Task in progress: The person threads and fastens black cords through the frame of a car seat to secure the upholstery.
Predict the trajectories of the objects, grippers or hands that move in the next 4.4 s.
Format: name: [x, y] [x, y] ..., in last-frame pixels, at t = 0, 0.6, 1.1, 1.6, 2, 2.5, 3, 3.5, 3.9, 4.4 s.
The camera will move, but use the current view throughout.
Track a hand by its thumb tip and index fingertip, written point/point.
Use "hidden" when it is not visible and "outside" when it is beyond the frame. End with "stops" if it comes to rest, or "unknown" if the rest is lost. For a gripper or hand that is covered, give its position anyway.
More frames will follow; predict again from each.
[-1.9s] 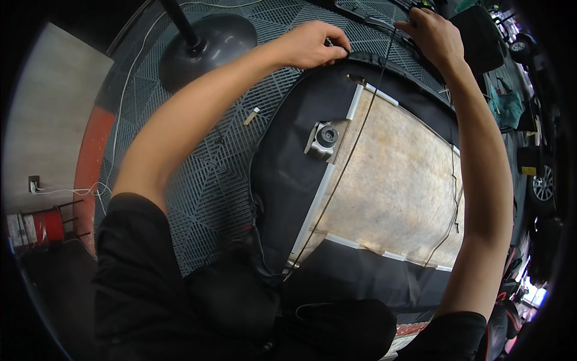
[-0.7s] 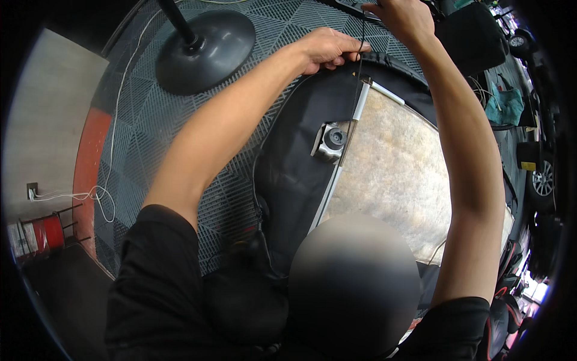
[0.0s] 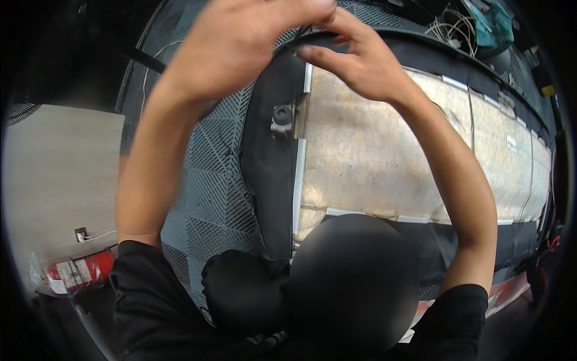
long black cord: [302, 32] [368, 145] [385, 187] [364, 147] [422, 199] [398, 256] [373, 215] [372, 219] [375, 211] [383, 202]
left hand: outside/[325, 22] [525, 81]/[491, 83] [381, 194]/[381, 190] [398, 195]/[399, 190] [368, 265]/[396, 249] [388, 235]/[386, 236] [368, 206]/[373, 211] [369, 191]/[373, 200] [384, 189]/[385, 195] [386, 202]/[384, 212]

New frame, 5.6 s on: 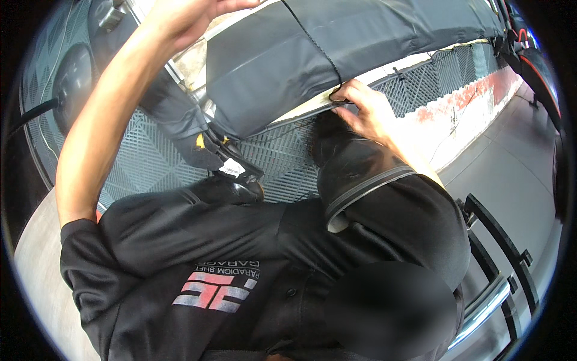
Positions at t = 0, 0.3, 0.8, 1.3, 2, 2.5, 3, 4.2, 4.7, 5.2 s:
long black cord: [302, 27] [295, 29] [317, 79] [278, 51] [284, 73] [311, 66] [327, 51] [294, 76] stops
left hand: outside outside [312, 69]/[318, 46] [307, 136]/[310, 127] [315, 121]/[308, 126] [319, 102]/[323, 107] [328, 103]/[329, 106] [323, 109]/[324, 109] [325, 112]/[325, 114] [319, 101]/[325, 105]
right hand: [338, 111]/[338, 100] [334, 107]/[332, 98] [336, 102]/[338, 90] [334, 92]/[332, 82] [335, 103]/[330, 96] [383, 122]/[380, 116] [373, 136]/[368, 135] [349, 92]/[337, 90] [332, 108]/[336, 113] [328, 105]/[334, 111]

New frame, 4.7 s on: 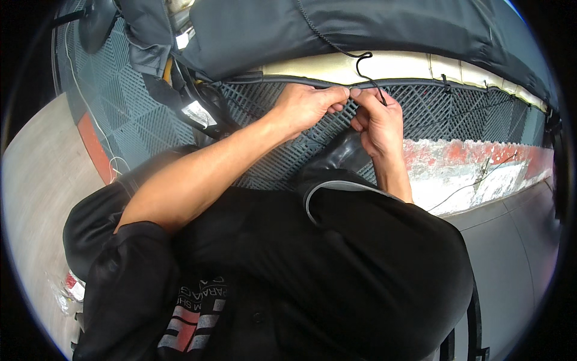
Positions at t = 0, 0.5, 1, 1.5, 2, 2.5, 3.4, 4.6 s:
left hand: [346, 92]/[345, 95] [343, 75]/[349, 83] [347, 78]/[350, 92] [348, 82]/[353, 89] [346, 82]/[352, 90] [345, 85]/[348, 94] [347, 88]/[344, 94] [340, 79]/[343, 92]
right hand: [356, 90]/[359, 98] [354, 85]/[357, 95] [384, 128]/[374, 117] [382, 85]/[363, 70] [377, 94]/[378, 83] [361, 92]/[354, 88] [354, 93]/[358, 79] [356, 83]/[356, 74]

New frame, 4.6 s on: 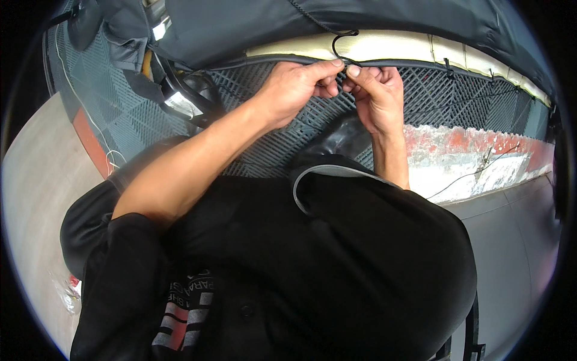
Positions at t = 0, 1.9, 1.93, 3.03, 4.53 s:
long black cord: [320, 25] [343, 27] [343, 28] [345, 27] [370, 20]
left hand: [336, 63]/[340, 76] [344, 63]/[344, 75] [345, 64]/[343, 75] [343, 64]/[342, 80] [381, 6]/outside
right hand: [353, 67]/[354, 57] [357, 76]/[361, 70] [357, 75]/[361, 70] [355, 75]/[360, 71] outside

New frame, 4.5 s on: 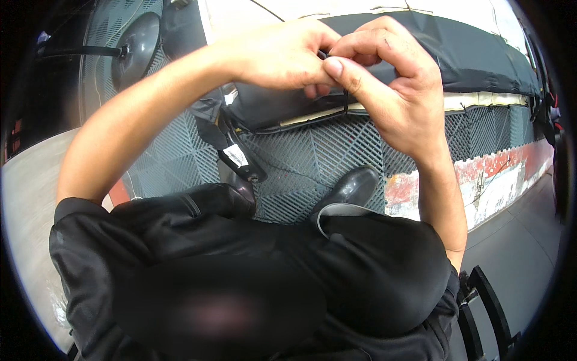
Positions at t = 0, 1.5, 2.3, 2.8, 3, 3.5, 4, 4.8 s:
long black cord: [345, 97] [304, 73] [257, 51] [266, 52] [273, 54] [263, 45] [265, 43] [262, 33]
left hand: [349, 90]/[345, 78] [249, 42]/[254, 24] [240, 21]/[238, 17] [272, 44]/[269, 38] [267, 37]/[264, 30] [250, 25]/[245, 24] [168, 15]/[170, 2] [145, 58]/[153, 56]
right hand: [339, 68]/[342, 57] [370, 74]/[362, 84] unknown

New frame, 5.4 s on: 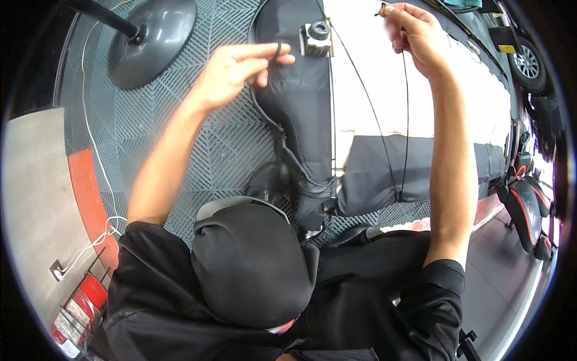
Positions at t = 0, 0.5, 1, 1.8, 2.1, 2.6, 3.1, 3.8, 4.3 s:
long black cord: [403, 180] [408, 188] [390, 158] [354, 145] [363, 144] [374, 139] [371, 133] [371, 138] [363, 134]
short black cord loop: [278, 51] [229, 73] [243, 67] [257, 56] [273, 58] [307, 66] [307, 66] [341, 81] [342, 84]
left hand: [261, 63]/[280, 49] [219, 76]/[226, 74] [238, 72]/[258, 61] [259, 57]/[261, 60] [300, 16]/[298, 17] [394, 49]/[390, 43] [272, 30]/[272, 26] [325, 81]/[329, 71] [332, 80]/[326, 75]
right hand: [384, 11]/[387, 19] [444, 16]/[442, 23] [313, 17]/[310, 28] [272, 66]/[278, 72] [304, 41]/[309, 47] [377, 51]/[368, 63] [381, 58]/[374, 65] [392, 66]/[391, 80] [361, 43]/[358, 45]

